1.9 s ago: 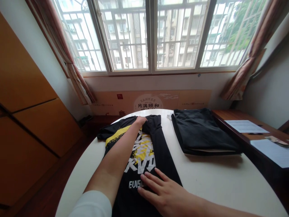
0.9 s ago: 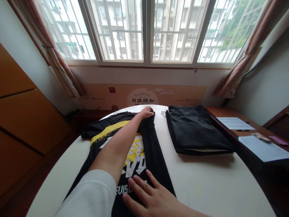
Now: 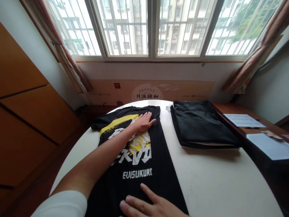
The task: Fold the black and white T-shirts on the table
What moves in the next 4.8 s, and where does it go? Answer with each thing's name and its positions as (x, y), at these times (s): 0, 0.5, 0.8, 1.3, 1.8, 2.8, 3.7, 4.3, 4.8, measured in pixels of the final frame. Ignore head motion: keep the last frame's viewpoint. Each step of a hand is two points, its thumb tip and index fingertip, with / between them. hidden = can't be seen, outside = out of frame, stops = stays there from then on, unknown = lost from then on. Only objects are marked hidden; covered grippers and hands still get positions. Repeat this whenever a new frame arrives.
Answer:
black printed T-shirt: (135, 151) (133, 151) (130, 153) (130, 152) (129, 152) (130, 152) (129, 152) (129, 151) (141, 153)
left hand: (155, 120)/(151, 113) (140, 113)/(134, 112) (104, 122)/(93, 121) (95, 127)/(91, 123) (95, 123)/(89, 123) (92, 117)/(90, 119) (99, 118)/(99, 119) (109, 114)/(107, 113) (149, 106)/(148, 105)

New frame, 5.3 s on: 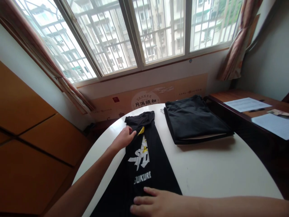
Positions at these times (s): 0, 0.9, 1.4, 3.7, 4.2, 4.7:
black printed T-shirt: (141, 160) (138, 170) (152, 162) (155, 161) (153, 159) (153, 155)
left hand: (137, 131)/(133, 131) outside (124, 132)/(125, 128) unknown

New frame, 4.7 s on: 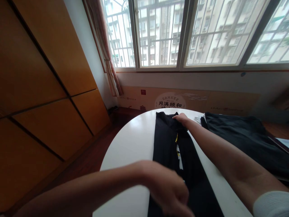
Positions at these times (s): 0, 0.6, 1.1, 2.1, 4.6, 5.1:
right hand: (173, 118)/(174, 118) (177, 115)/(175, 116) (177, 114)/(176, 115) (183, 117)/(184, 116) unknown

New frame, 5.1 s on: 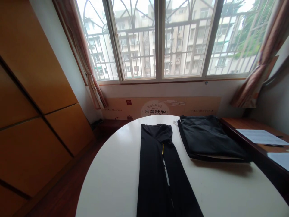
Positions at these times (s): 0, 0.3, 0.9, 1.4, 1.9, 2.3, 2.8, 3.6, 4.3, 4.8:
black printed T-shirt: hidden hidden (160, 159) (157, 154) (158, 151) (157, 157) (157, 157) (157, 157) (157, 157) (158, 160)

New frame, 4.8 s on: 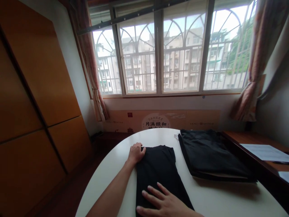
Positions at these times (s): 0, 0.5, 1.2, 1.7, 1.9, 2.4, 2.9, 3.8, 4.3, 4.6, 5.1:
black printed T-shirt: (159, 178) (160, 182) (177, 165) (213, 147) (211, 150) (209, 152) stops
left hand: (144, 148)/(142, 147) (147, 152)/(142, 154) (163, 150)/(164, 147) unknown
right hand: outside/(138, 211) (168, 155)/(170, 152) (177, 138)/(177, 135) (209, 127)/(210, 126) (209, 135)/(211, 134) (181, 152)/(186, 158) (170, 194)/(172, 199) (175, 190)/(170, 188) (171, 209)/(164, 177) (169, 214)/(163, 178) (169, 216)/(163, 177)

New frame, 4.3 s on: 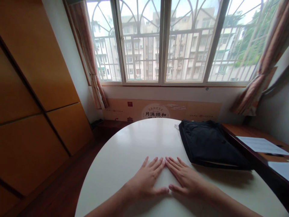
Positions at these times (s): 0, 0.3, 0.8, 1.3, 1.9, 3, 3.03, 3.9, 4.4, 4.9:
black printed T-shirt: (210, 141) (210, 141) (210, 141) (210, 141) (210, 141) (210, 141) (210, 141) (210, 141) (209, 140) (181, 174)
right hand: (169, 189)/(163, 162) (168, 193)/(162, 163) (168, 195)/(162, 162) (168, 194)/(162, 162) (168, 193)/(162, 162) (168, 192)/(162, 161) (168, 192)/(162, 161) (175, 166)/(170, 153) (195, 145)/(193, 144) (184, 175)/(179, 172)

